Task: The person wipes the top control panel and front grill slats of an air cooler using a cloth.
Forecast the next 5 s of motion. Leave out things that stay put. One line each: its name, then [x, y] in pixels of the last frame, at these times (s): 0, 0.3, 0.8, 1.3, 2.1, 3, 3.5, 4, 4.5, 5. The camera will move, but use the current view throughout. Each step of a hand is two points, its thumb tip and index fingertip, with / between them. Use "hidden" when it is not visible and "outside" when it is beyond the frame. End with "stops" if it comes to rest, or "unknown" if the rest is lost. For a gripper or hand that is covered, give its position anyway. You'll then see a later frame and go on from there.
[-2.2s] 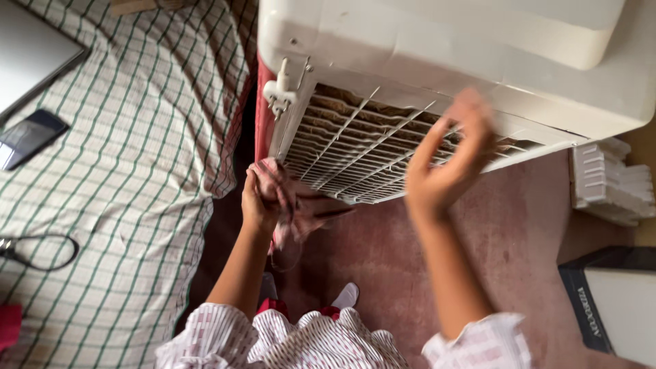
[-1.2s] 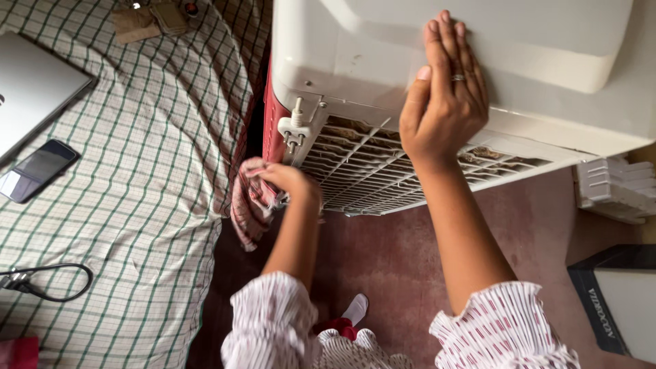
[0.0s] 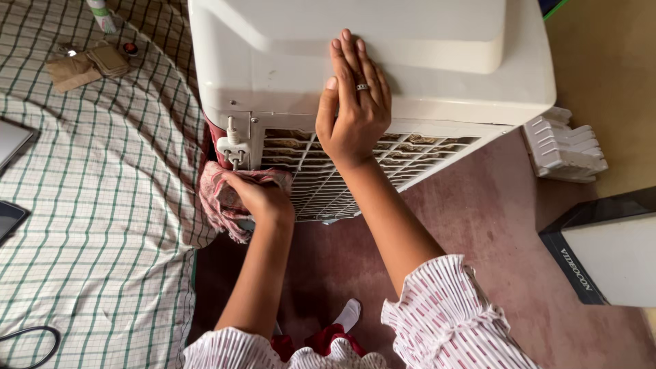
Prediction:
pink striped cloth: [226, 195] [242, 217] [272, 227] [293, 288] [271, 236] [275, 236] [300, 239] [306, 233] [330, 238] [323, 241]
left hand: [223, 180]/[246, 169] [237, 191]/[255, 179] [263, 218]/[275, 213] [294, 274]/[291, 268] [262, 231]/[247, 237] [265, 243]/[262, 233] [295, 249]/[294, 238] [303, 249]/[304, 235] [327, 252]/[327, 244] [316, 259]/[315, 254]
right hand: [338, 82]/[337, 46] [315, 110]/[333, 74] [306, 135]/[335, 104] [300, 278]/[286, 253] [290, 247]/[287, 230] [303, 239]/[295, 227] [328, 242]/[323, 235] [333, 229]/[328, 223] [348, 241]/[350, 220] [356, 239]/[352, 223]

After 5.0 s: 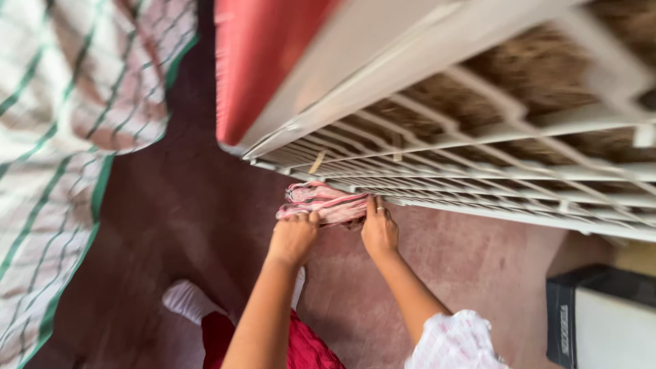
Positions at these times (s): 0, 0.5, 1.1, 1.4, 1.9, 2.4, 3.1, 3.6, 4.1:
pink striped cloth: [326, 204] [312, 215] [21, 149] outside [175, 20] [103, 39] outside outside [316, 117]
red and white air cooler: [430, 108] [430, 108] [430, 108] [430, 108] [430, 108] [430, 108] outside outside outside
left hand: [310, 226]/[310, 217] [297, 231]/[292, 232] outside outside [216, 47]/[228, 37] [103, 7]/[125, 5] outside outside [322, 97]/[348, 94]
right hand: [368, 219]/[372, 196] [322, 234]/[328, 216] [129, 198]/[140, 171] [139, 60]/[147, 58] [215, 39]/[250, 17] outside outside outside outside

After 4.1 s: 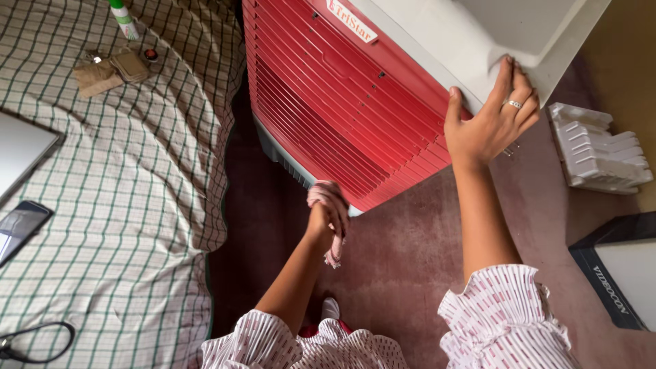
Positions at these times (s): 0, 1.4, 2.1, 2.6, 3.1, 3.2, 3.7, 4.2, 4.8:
pink striped cloth: [330, 210] [343, 234] [329, 223] [316, 250] [329, 216] [328, 221] [318, 232] [310, 229] [323, 226]
red and white air cooler: [384, 87] [325, 209] stops
left hand: [329, 198]/[343, 189] [354, 203]/[357, 185] [292, 195]/[293, 185] [273, 225]/[265, 216] [318, 223]/[318, 207] [316, 230]/[321, 213] [307, 238]/[309, 228] [302, 228]/[286, 220] [317, 233]/[309, 221]
right hand: [451, 89]/[507, 60] [374, 189]/[389, 153] [354, 255]/[352, 231] [353, 247]/[358, 240] [344, 227]/[341, 218] [350, 232]/[346, 226] [337, 235]/[338, 231] [322, 233]/[325, 227] [343, 231]/[343, 225]

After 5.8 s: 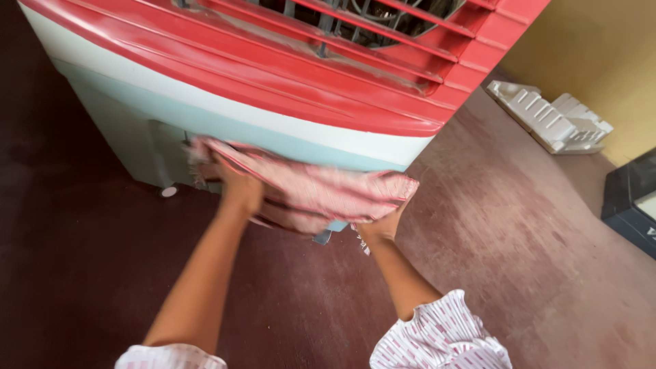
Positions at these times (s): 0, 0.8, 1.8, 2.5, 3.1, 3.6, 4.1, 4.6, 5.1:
pink striped cloth: [308, 191] [279, 220] [237, 200] [284, 184] [212, 128] [206, 136] [242, 135] [183, 112] [238, 140]
left hand: [253, 149]/[219, 134] [265, 195]/[266, 187] [154, 183]/[171, 180] [228, 174]/[235, 174] [229, 154]/[219, 137] [247, 158]/[241, 143] [211, 134]/[203, 116] [110, 110]/[132, 104] [19, 123]/[77, 109]
right hand: [349, 199]/[372, 175] [315, 225]/[299, 202] [307, 214]/[302, 206] [305, 191]/[313, 149] [274, 161]/[293, 127] [229, 134]/[235, 100] [313, 98]/[335, 74] [236, 80]/[236, 63] [322, 86]/[346, 80]

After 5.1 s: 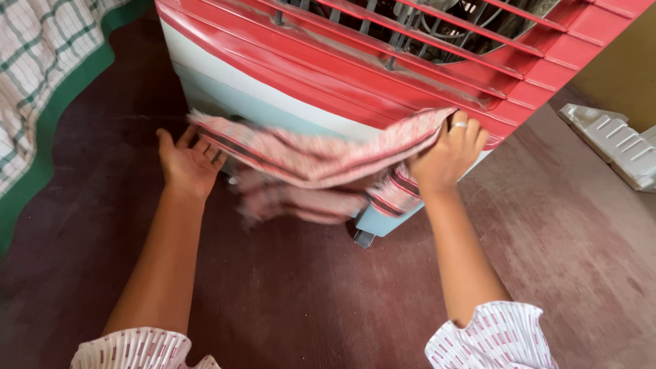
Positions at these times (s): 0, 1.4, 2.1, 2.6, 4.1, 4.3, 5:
pink striped cloth: [323, 164] [362, 112] [402, 97] [440, 142] [464, 170] [476, 190] [414, 141]
left hand: [159, 130]/[197, 123] [347, 36]/outside [397, 30]/[388, 18] [440, 90]/[449, 82] [485, 161]/[516, 139] [460, 172]/[505, 156] [369, 68]/[384, 44]
right hand: [408, 126]/[432, 123] [401, 53]/[416, 44] [475, 57]/[498, 64] [546, 111]/[561, 115] [512, 151]/[530, 122] [546, 135]/[585, 128] [499, 98]/[497, 52]

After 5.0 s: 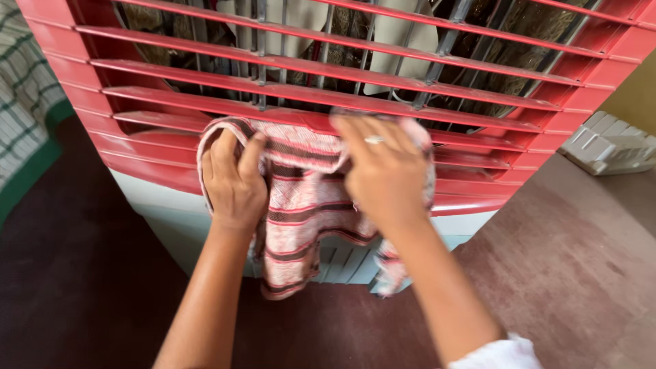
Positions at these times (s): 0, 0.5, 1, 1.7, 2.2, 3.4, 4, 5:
pink striped cloth: [308, 200] [303, 199] [354, 204] [332, 207] [363, 216] [382, 203] [416, 235] [431, 244]
left hand: [256, 148]/[256, 130] [244, 131]/[235, 124] [342, 181]/[350, 158] [321, 162]/[315, 151] [367, 177]/[361, 153] [360, 168]/[367, 151] [406, 181]/[403, 174] [384, 231]/[399, 212]
right hand: [362, 149]/[343, 118] [307, 144]/[291, 109] [395, 176]/[401, 162] [357, 191]/[361, 189] [437, 210]/[444, 203] [460, 134]/[472, 151] [438, 196]/[453, 179] [438, 205]/[438, 177]

